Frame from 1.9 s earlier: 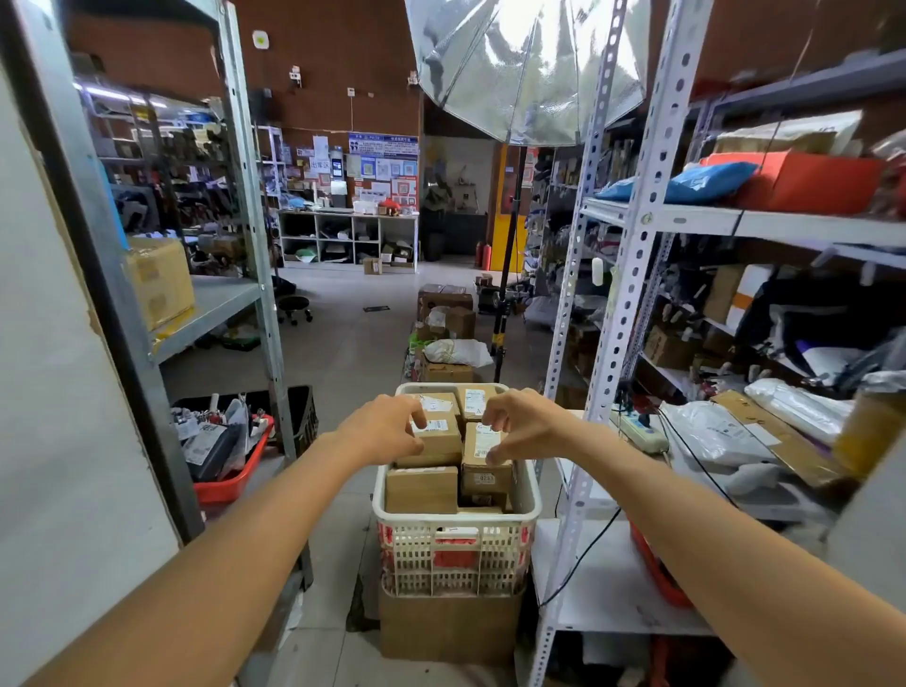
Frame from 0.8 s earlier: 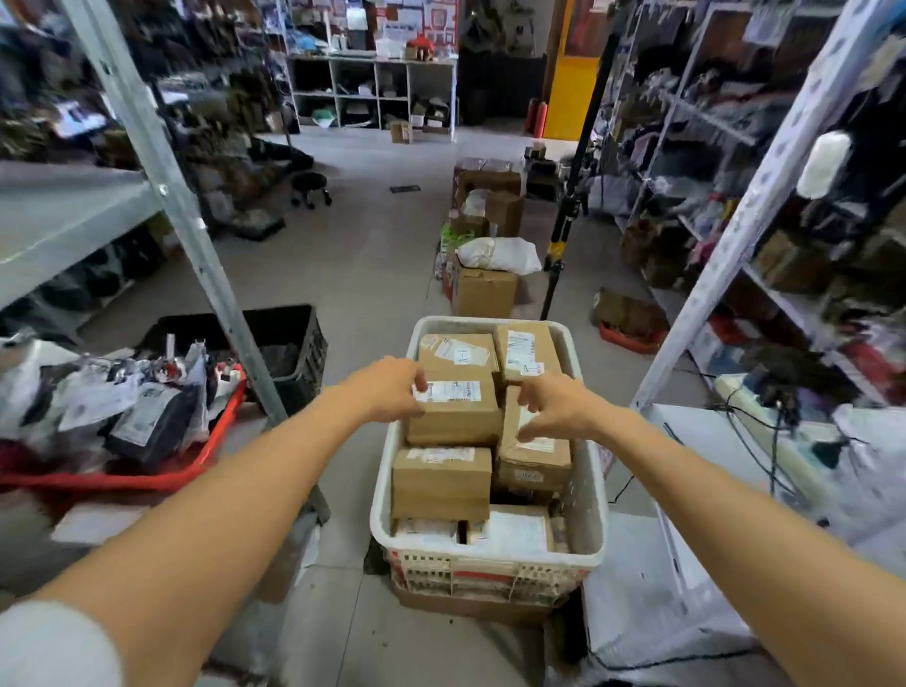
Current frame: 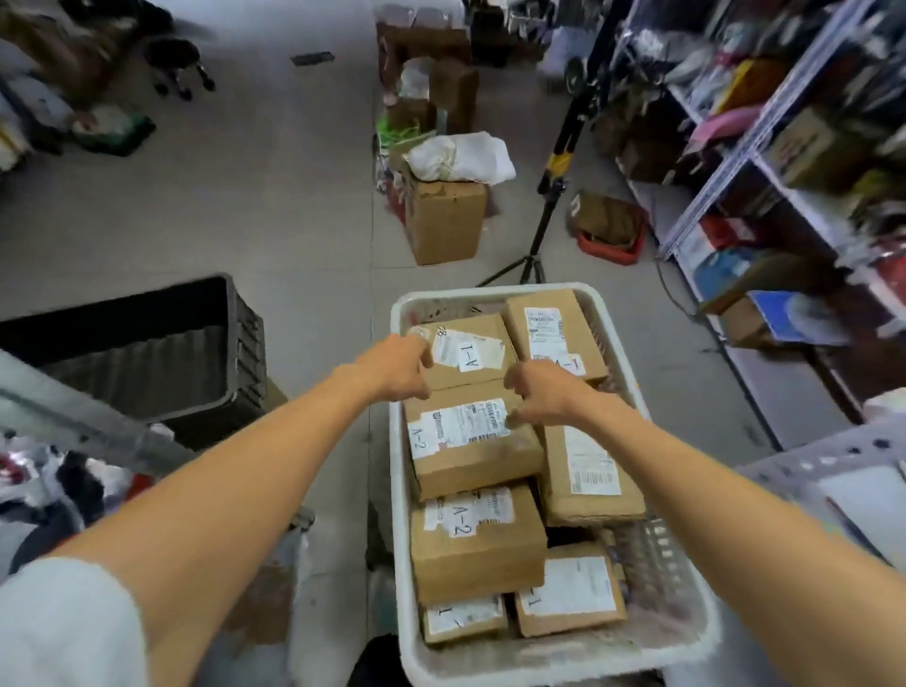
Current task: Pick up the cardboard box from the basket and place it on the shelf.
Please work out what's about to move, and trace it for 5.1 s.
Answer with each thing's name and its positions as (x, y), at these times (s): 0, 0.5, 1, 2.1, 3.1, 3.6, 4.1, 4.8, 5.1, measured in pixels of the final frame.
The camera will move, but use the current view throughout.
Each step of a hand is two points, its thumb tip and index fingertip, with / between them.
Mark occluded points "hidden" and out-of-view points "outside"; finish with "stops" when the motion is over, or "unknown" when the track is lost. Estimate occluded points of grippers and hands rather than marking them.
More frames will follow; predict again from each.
cardboard box with striped corner, labeled A-2: (470, 438) (469, 437) (472, 445) (491, 418) (464, 437) outside hidden hidden hidden
left hand: (427, 392)/(428, 364) (443, 421)/(436, 391) (462, 438)/(441, 398) (476, 434)/(435, 391) (452, 530)/(396, 378) outside/(642, 676) unknown
right hand: (502, 420)/(505, 387) (489, 444)/(538, 421) (502, 466)/(530, 430) (504, 440)/(523, 385) (473, 507)/(555, 387) outside unknown

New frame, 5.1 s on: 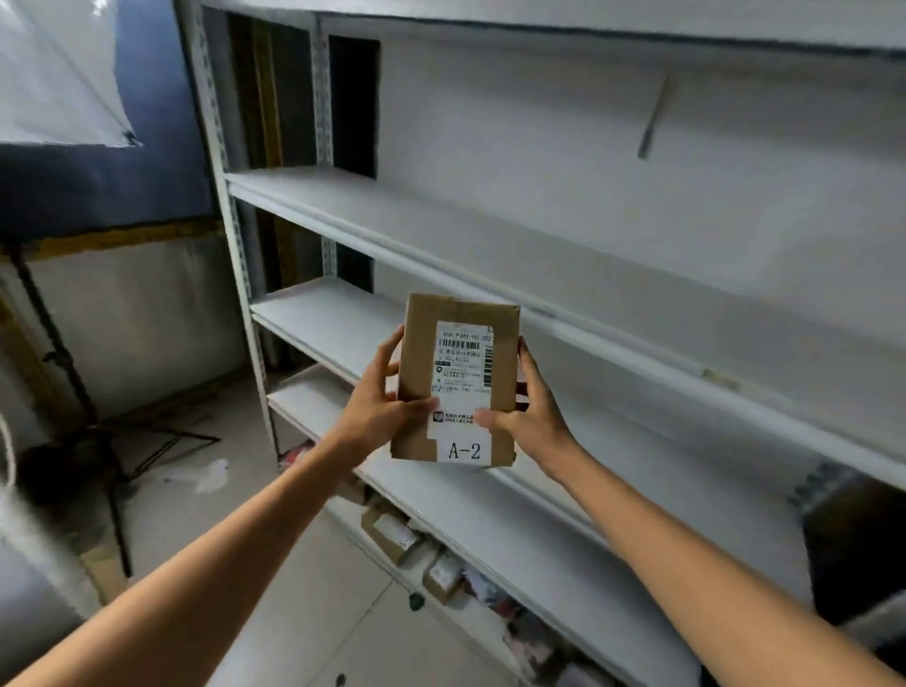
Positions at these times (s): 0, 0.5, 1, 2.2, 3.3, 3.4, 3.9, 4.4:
cardboard box with striped corner, labeled A-2: (457, 380) (633, 474) (773, 503) (782, 519) (750, 529) (750, 529) hidden hidden
left hand: (433, 405)/(409, 330) (597, 487)/(583, 413) (711, 506)/(696, 418) (747, 529)/(728, 493) (498, 475)/(497, 438) (407, 485)/(406, 445) outside unknown
right hand: (473, 418)/(511, 335) (637, 522)/(715, 445) (767, 555)/(878, 493) (756, 568)/(812, 561) (532, 486)/(529, 445) (448, 476)/(445, 437) outside unknown

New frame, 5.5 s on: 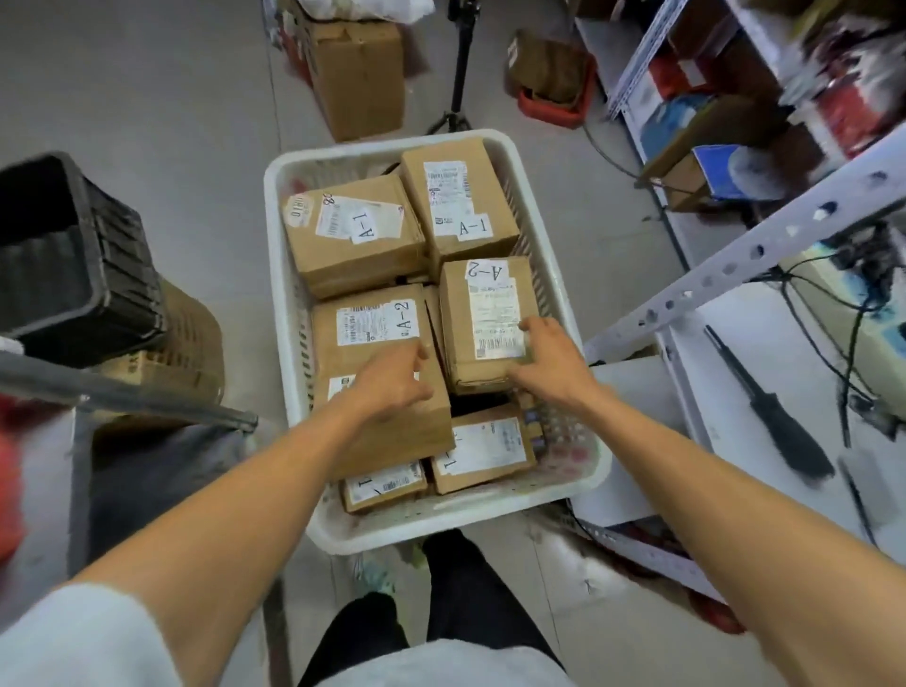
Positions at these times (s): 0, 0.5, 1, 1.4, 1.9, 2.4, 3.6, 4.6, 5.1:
worn taped cardboard box labeled A-2: (488, 320) (490, 320) (504, 311) (502, 322) (553, 487) outside hidden hidden hidden
left hand: (434, 388)/(428, 354) (491, 348)/(442, 303) (496, 357)/(452, 287) (467, 411)/(436, 278) outside/(449, 400) outside unknown
right hand: (508, 365)/(521, 324) (490, 351)/(527, 304) (503, 356)/(552, 293) (482, 385)/(560, 301) (516, 674)/(749, 458) outside unknown

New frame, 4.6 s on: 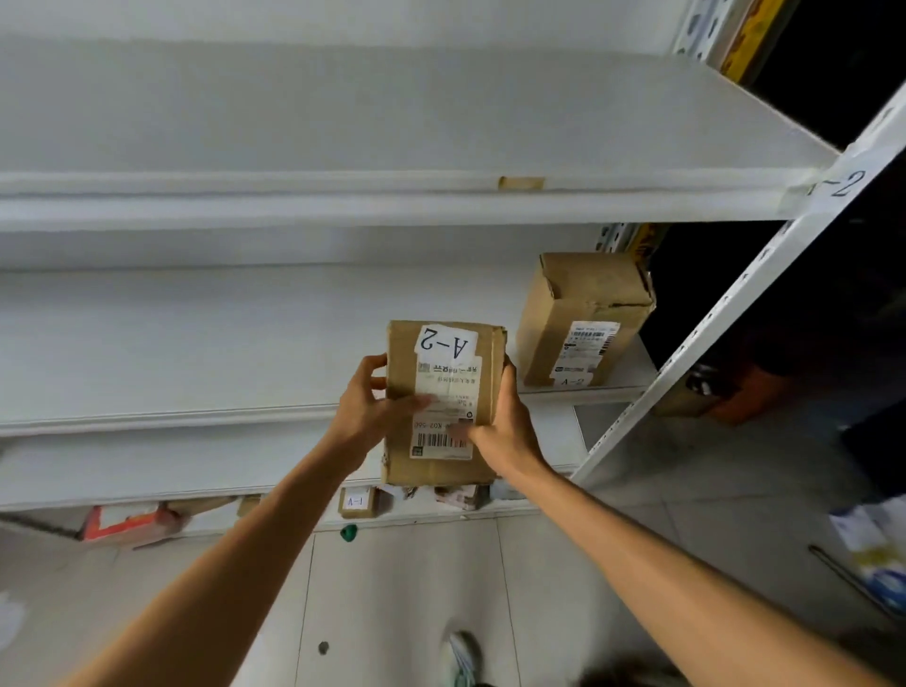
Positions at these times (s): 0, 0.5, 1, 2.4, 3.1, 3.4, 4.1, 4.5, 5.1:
worn taped cardboard box labeled A-2: (444, 402) (456, 328) (475, 312) hidden hidden hidden hidden hidden hidden
left hand: (428, 398)/(399, 361) (441, 347)/(416, 321) (470, 337)/(440, 312) unknown
right hand: (448, 427)/(488, 357) (462, 354)/(519, 312) (475, 355)/(481, 277) unknown

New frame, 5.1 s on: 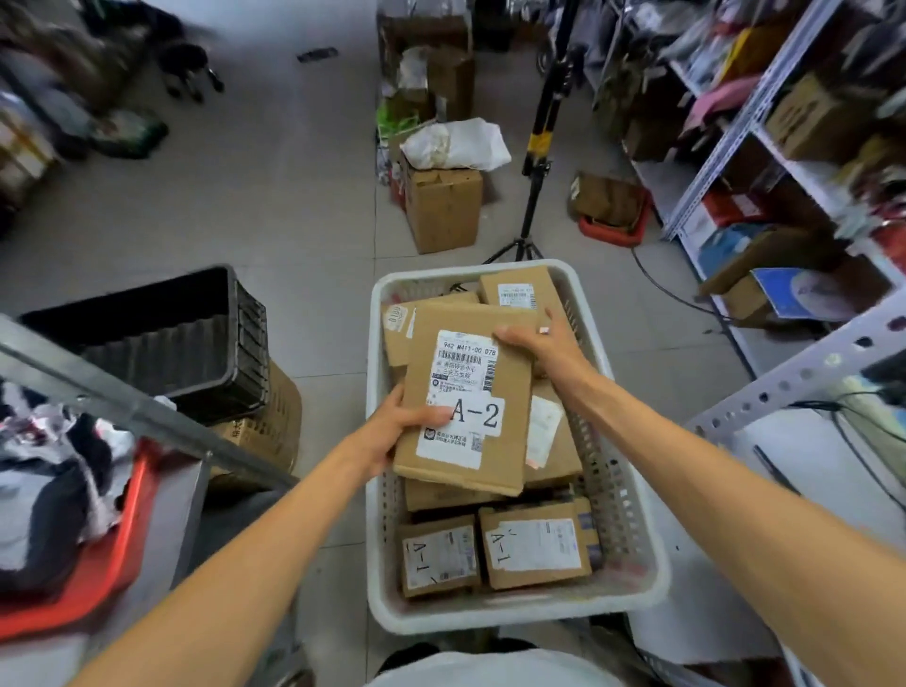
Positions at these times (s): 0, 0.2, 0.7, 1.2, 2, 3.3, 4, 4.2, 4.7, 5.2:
plain cardboard box labeled A-2: (467, 397) (446, 358) (468, 366) (539, 525) hidden hidden hidden hidden hidden hidden
left hand: (453, 426)/(447, 391) (438, 387)/(409, 350) (462, 389)/(408, 306) (516, 559)/(504, 412) unknown
right hand: (483, 334)/(520, 309) (458, 395)/(494, 310) (471, 413)/(527, 317) (536, 589)/(629, 496) unknown

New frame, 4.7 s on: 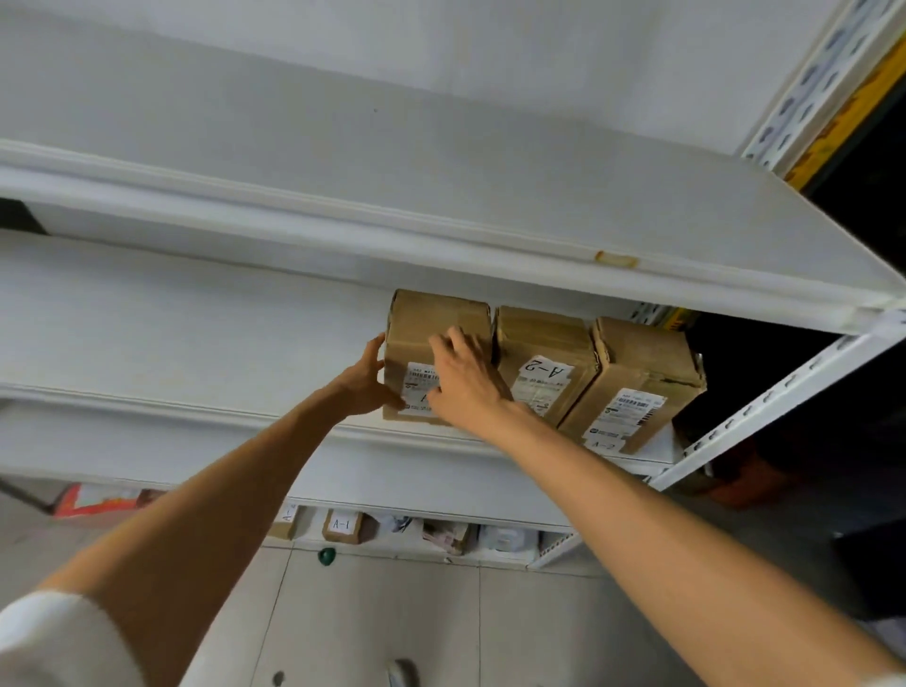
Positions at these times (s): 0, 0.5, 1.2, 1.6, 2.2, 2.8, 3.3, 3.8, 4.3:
plain cardboard box labeled A-2: (433, 354) (412, 402) hidden hidden hidden hidden hidden hidden hidden
left hand: (401, 404)/(389, 338) outside unknown
right hand: (432, 386)/(430, 335) (52, 604)/(5, 545) unknown

